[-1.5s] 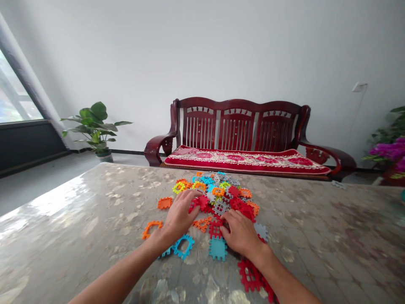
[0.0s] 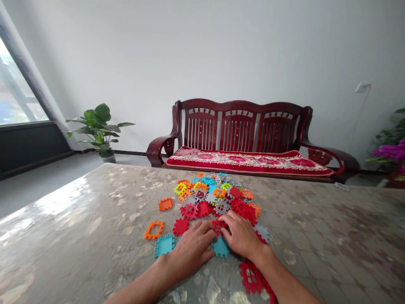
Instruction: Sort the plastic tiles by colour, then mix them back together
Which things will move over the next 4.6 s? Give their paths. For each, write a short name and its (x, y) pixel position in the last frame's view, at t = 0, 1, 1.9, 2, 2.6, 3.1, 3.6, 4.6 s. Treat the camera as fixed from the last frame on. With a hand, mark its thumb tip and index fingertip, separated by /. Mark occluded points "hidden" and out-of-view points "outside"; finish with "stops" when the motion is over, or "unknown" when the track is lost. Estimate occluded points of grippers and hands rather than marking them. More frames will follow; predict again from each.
light blue solid tile: (220, 247) (216, 252) (218, 258) (218, 256) (196, 211) (190, 218) stops
red window tile: (218, 226) (217, 233) (219, 236) (218, 233) hidden hidden hidden hidden
grey tile: (261, 232) (261, 232) (261, 232) (261, 232) (261, 232) (261, 232) (261, 232) (266, 207)
left hand: (212, 253)/(216, 245) (216, 257)/(213, 238) (218, 246)/(216, 238) (217, 243)/(216, 233) (214, 235)/(219, 227) (214, 261)/(218, 242) (205, 283)/(217, 252) (167, 209)/(171, 196)
right hand: (224, 228)/(219, 223) (225, 225)/(222, 228) (227, 226)/(222, 229) (228, 224)/(222, 225) (235, 205)/(232, 204) (231, 220)/(226, 215) (236, 270)/(227, 243) (270, 218)/(264, 208)

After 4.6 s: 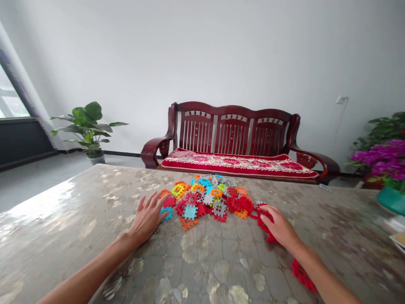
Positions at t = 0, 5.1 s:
left hand: (165, 211)/(169, 197) outside

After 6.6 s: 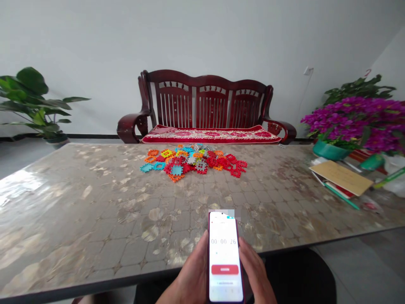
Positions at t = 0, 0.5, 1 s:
smartphone: (225, 257) (223, 230) (219, 212)
left hand: (215, 231)/(233, 241) (212, 203)/(244, 226) (211, 191)/(234, 206)
right hand: (228, 296)/(239, 252) (223, 272)/(244, 229) (228, 243)/(236, 217)

